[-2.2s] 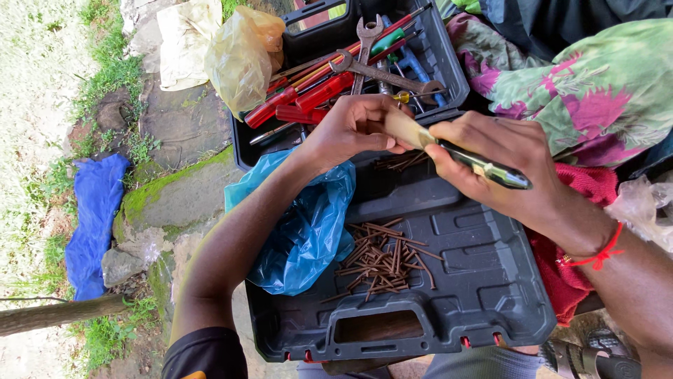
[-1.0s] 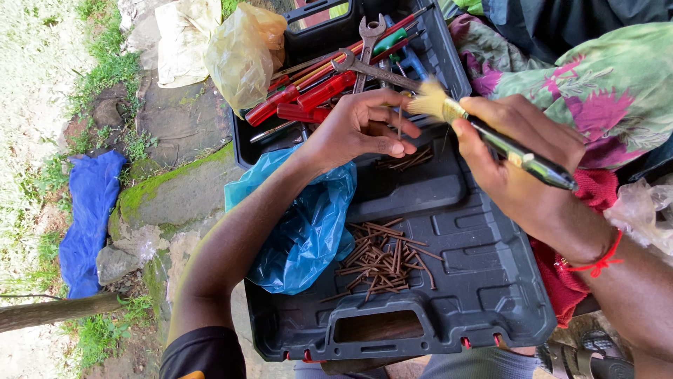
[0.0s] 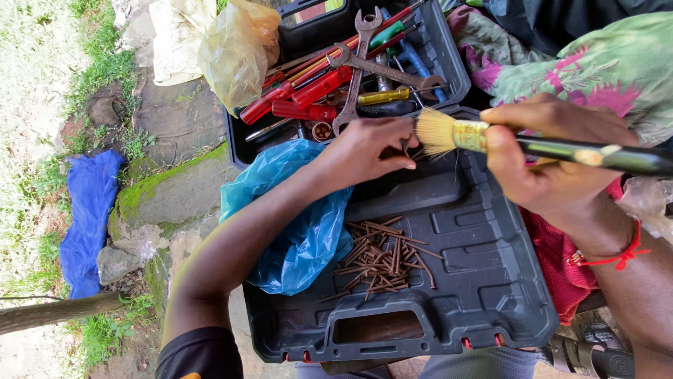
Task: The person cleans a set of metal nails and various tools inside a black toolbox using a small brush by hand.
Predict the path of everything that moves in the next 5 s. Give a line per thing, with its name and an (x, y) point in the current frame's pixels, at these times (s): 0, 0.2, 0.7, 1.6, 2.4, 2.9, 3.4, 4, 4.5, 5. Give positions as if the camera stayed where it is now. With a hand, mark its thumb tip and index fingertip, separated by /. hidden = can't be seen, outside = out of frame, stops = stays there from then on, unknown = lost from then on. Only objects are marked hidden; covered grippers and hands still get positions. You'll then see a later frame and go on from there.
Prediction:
paintbrush with black handle: (542, 146) (543, 147) (548, 120) (549, 125) (548, 128) (509, 151) (524, 174) (533, 148) (502, 159) (492, 175)
rusty nail: (406, 148) (419, 155) hidden hidden hidden hidden hidden hidden hidden hidden
rusty nail: hidden hidden hidden hidden (420, 221) (404, 166) (407, 164) (410, 162) (411, 158) (411, 154)
rusty nail: hidden hidden hidden hidden (433, 227) (420, 211) (407, 196) (423, 218) stops
left hand: (412, 167)/(414, 138) (414, 164)/(417, 137) (409, 242)/(412, 222) (403, 246)/(403, 230) (403, 226)/(424, 213) (402, 165)/(408, 160) (406, 178)/(408, 173) (407, 146)/(412, 147) (404, 144)/(418, 139) (404, 144)/(414, 143)
right hand: (499, 126)/(502, 118) (491, 125)/(498, 119) (536, 108)/(530, 106) (499, 106)/(501, 107) (512, 111)/(509, 108) (468, 138)/(476, 131) (474, 165)/(480, 171) (494, 135)/(506, 112) (464, 149)/(473, 142) (454, 155)/(464, 163)

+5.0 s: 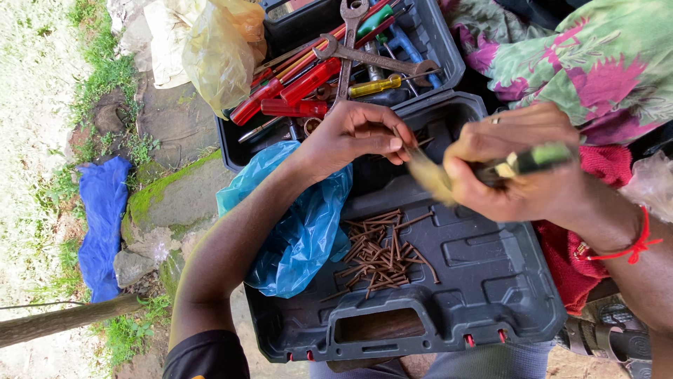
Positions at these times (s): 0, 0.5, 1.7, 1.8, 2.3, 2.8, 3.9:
paintbrush with black handle: (490, 172) (521, 157) (519, 123) (526, 118) (523, 122) (532, 131) (500, 124)
rusty nail: (407, 151) (410, 158) (413, 159) (412, 160) (409, 168) (407, 175) (404, 160)
left hand: (399, 141)/(409, 138) (400, 142)/(408, 143) (403, 142)/(405, 146) (404, 143)/(405, 145) (405, 150)/(409, 146) (407, 161)/(404, 156) (404, 144)/(412, 141)
right hand: (448, 152)/(460, 160) (467, 149)/(470, 159) (460, 133)/(457, 129) (464, 122)/(465, 122) (458, 132)/(454, 123) (473, 123)/(470, 129) (451, 122)/(450, 123)

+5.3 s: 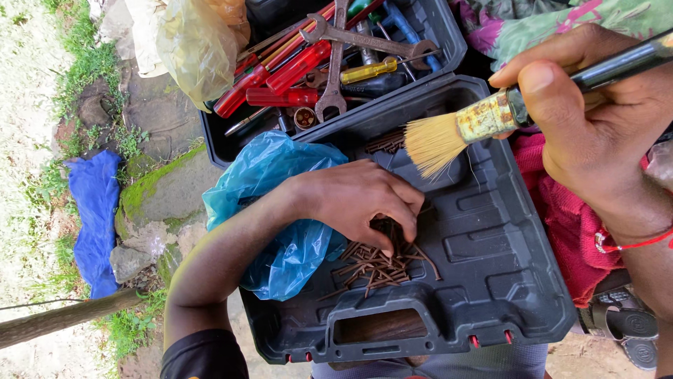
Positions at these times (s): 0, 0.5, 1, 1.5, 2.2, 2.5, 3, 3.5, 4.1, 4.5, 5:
paintbrush with black handle: (547, 95) (540, 98) (538, 101) (550, 81) (522, 100) (509, 140) (501, 158) (460, 157) (490, 142) (465, 158) (454, 183)
left hand: (388, 255)/(408, 237) (387, 248)/(394, 240) (386, 260)/(387, 243) (407, 179)/(417, 166) (373, 93)/(384, 87) (369, 91)/(382, 88) (370, 93)/(382, 93) (372, 92)/(382, 90) (371, 95)/(384, 92) stops
right hand: (534, 64)/(513, 87) (511, 79)/(502, 86) (507, 84)/(498, 86) (532, 71)/(515, 69) (474, 88)/(476, 71) (439, 133)/(442, 123) (440, 149)/(444, 132) (419, 164)/(416, 137) (435, 147)/(438, 115) (420, 163)/(419, 139) (421, 169)/(418, 153)

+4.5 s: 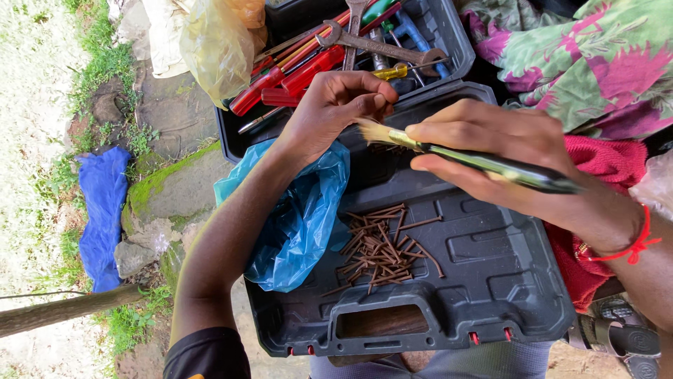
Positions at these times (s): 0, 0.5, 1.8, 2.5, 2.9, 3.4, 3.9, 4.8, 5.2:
paintbrush with black handle: (468, 159) (457, 183) (465, 168) (496, 163) (494, 177) (473, 180) (484, 189) (501, 111) (499, 127)
rusty nail: hidden hidden (370, 129) (370, 131) (373, 131) (376, 133) (379, 135) (398, 129) (398, 132)
right hand: (426, 163)/(425, 140) (426, 169)/(424, 154) (431, 168)/(430, 155) (427, 164)/(425, 147) (424, 173)/(419, 152) (427, 186)/(426, 157) (428, 190)/(422, 178) (462, 103)/(459, 76) (445, 120)/(446, 97)

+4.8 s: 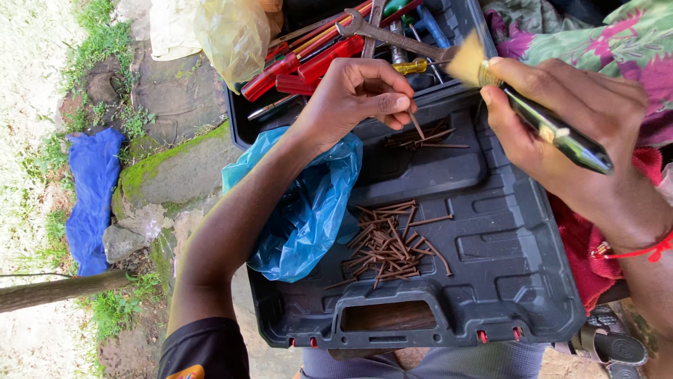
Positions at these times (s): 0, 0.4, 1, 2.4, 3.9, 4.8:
paintbrush with black handle: (529, 111) (526, 126) (560, 83) (559, 121) (504, 194) (518, 192)
rusty nail: (431, 220) (431, 220) (431, 220) (439, 210) (408, 129) (401, 144)
left hand: (402, 99)/(407, 95) (406, 104)/(408, 99) (410, 121)/(412, 114) (433, 231)/(425, 199) (412, 111)/(422, 113) (412, 114)/(420, 113)
right hand: (489, 100)/(489, 72) (471, 117)/(475, 93) (529, 75)/(521, 57) (516, 115)/(520, 90) (463, 181)/(456, 166) (452, 188)/(452, 179)

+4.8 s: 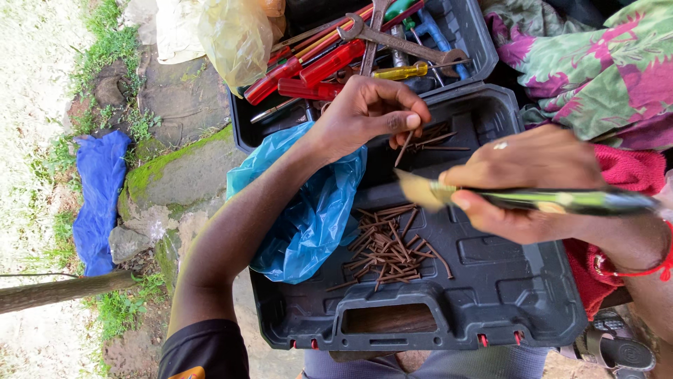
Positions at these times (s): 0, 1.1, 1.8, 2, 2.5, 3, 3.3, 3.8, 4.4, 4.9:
paintbrush with black handle: (520, 199) (550, 134) (546, 148) (515, 163) (547, 143) (571, 108) (583, 106) (597, 117) (629, 118) (635, 117)
rusty nail: (404, 148) (411, 149) (416, 144) (425, 150) hidden hidden hidden hidden hidden (469, 167)
left hand: (415, 119)/(423, 118) (417, 118)/(425, 121) (413, 112)/(426, 109) (417, 109)/(429, 108) (413, 105)/(424, 105) (401, 95)/(406, 96) (414, 97)/(416, 81) (419, 88)/(441, 67) (438, 72)/(449, 44) (454, 148)/(456, 138)
right hand: (454, 193)/(454, 184) (509, 121)/(524, 80) (498, 139)/(506, 117) (474, 149)/(482, 137) (508, 112)/(518, 96) (580, 102)/(580, 100) (575, 99)/(575, 96) (558, 78)/(571, 95) (599, 75)/(604, 95) (611, 78)/(607, 93)

